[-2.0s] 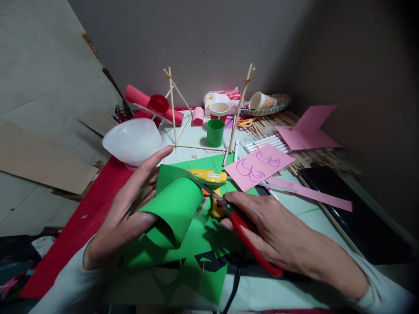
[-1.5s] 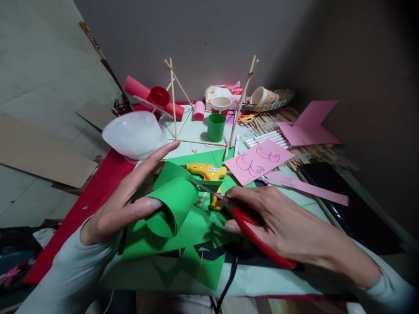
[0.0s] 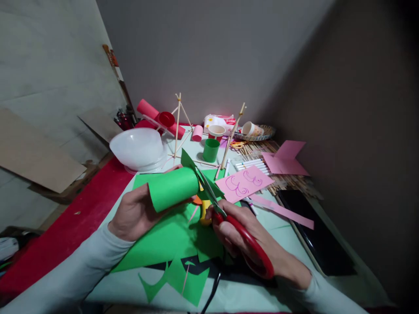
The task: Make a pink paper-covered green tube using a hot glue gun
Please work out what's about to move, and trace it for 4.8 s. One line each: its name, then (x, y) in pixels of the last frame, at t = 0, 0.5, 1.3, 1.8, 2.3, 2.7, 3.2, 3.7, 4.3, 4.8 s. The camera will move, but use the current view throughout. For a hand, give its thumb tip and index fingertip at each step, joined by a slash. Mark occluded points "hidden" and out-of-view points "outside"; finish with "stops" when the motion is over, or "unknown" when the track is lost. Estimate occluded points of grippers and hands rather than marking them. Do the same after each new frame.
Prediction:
green paper tube: (173, 188) (159, 193) (148, 196) (144, 182) (156, 193) (165, 202) (168, 202) (172, 201) (173, 202) (166, 205)
large red-handled scissors: (223, 215) (217, 218) (219, 216) (224, 210) (206, 212) (208, 211) (210, 212) (212, 214) (217, 216) (222, 217)
left hand: (156, 180)/(178, 169) (138, 183)/(162, 158) (142, 175)/(156, 154) (133, 167)/(148, 155) unknown
right hand: (210, 224)/(218, 234) (206, 226)/(214, 233) (210, 237)/(214, 225) (224, 220)/(214, 226) (190, 232)/(200, 215) (198, 222)/(204, 215) (202, 218)/(206, 217) (207, 218)/(206, 216) (212, 222)/(212, 223) (214, 226)/(218, 229)

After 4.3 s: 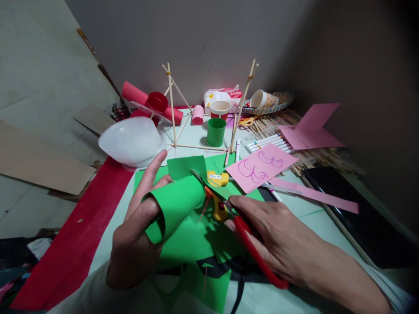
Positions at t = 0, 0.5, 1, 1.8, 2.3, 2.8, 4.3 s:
green paper tube: (175, 204) (168, 210) (167, 219) (170, 225) (173, 228) (207, 218) (150, 179)
large red-handled scissors: (234, 212) (240, 214) (241, 216) (248, 221) (258, 183) (259, 186) (254, 204)
left hand: (188, 217)/(186, 205) (173, 184)/(162, 141) (164, 196)/(162, 138) unknown
right hand: (229, 221)/(228, 221) (233, 228)/(237, 228) (231, 233)/(238, 230) (244, 258)/(238, 236) (237, 207)/(238, 187) (231, 197)/(242, 177) (230, 213)/(240, 210)

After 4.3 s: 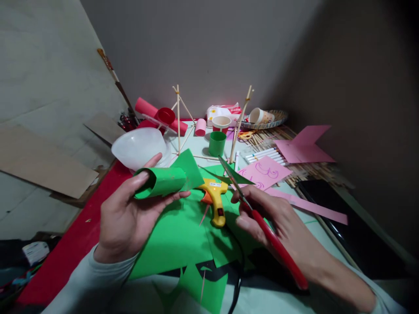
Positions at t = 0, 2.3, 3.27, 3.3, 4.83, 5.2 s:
green paper tube: (160, 182) hidden (184, 206) (184, 206) (179, 215) (184, 221)
large red-handled scissors: (249, 208) (234, 224) (236, 221) (236, 221) (233, 226) (232, 225)
right hand: (228, 215)/(237, 214) (221, 228)/(238, 238) (221, 229)/(240, 236) (221, 228)/(240, 236) (220, 231)/(240, 238) (214, 245)/(241, 235)

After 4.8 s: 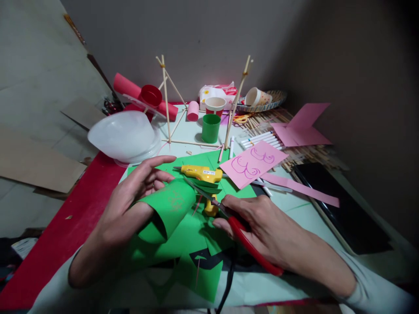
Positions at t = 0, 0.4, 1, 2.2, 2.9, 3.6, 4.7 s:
green paper tube: (168, 208) (174, 214) (170, 200) (171, 213) (173, 214) (154, 186) (155, 180)
left hand: (178, 185)/(173, 161) (168, 213)/(179, 160) (172, 188)/(176, 156) (196, 188)/(177, 152) (190, 198)/(181, 155) (165, 172)/(165, 155) (164, 173)/(174, 175)
right hand: (214, 221)/(235, 227) (207, 236)/(236, 224) (213, 219)/(233, 223) (210, 228)/(238, 225) (219, 218)/(239, 225) (243, 170)/(230, 185) unknown

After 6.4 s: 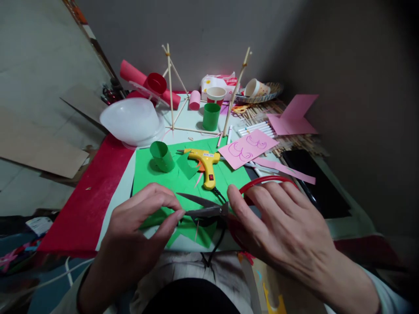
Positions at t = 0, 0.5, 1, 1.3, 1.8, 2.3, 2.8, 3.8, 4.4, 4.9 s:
green paper tube: (162, 157) (162, 157) (162, 157) (164, 156) (171, 135) (189, 148) (183, 152) (186, 161) hidden hidden
large red-handled scissors: (229, 211) (238, 216) (266, 186) (266, 184) (256, 185) stops
pink paper with purple drawings: (248, 148) (248, 148) (248, 148) (248, 148) (250, 143) (261, 87) (234, 125) (257, 181) (261, 178) (244, 178)
right hand: (244, 205)/(229, 189) (244, 218)/(232, 200) (266, 196)/(257, 185) (265, 181)/(253, 173) (246, 158)/(241, 164) (266, 108)/(265, 106) (242, 156)/(232, 152) (281, 160)/(276, 171) (265, 150)/(259, 159) (249, 145)/(246, 147)

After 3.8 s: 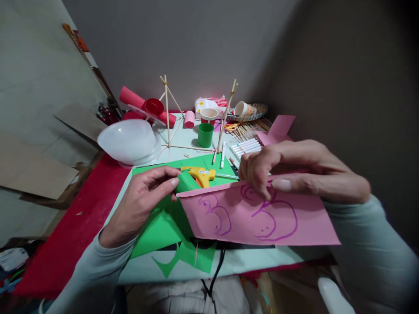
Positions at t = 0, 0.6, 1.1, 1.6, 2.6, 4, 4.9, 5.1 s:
green paper tube: (185, 182) hidden hidden hidden (203, 172) (199, 178) (202, 182) (203, 183)
pink paper with purple drawings: (252, 214) (250, 209) (233, 207) (203, 189) (193, 170) (200, 168) stops
left hand: (182, 179)/(183, 177) (197, 199)/(196, 211) (201, 210)/(204, 221) (195, 185)/(183, 181) (180, 169)/(170, 174) (190, 171)/(180, 174) (191, 174)/(188, 170) (191, 176)/(185, 171)
right hand: (272, 187)/(269, 196) (257, 174)/(253, 182) (243, 166)/(241, 168) (224, 172)/(216, 172) (216, 181)/(210, 160) (218, 189)/(212, 193) (207, 202)/(205, 204) (211, 201)/(205, 205)

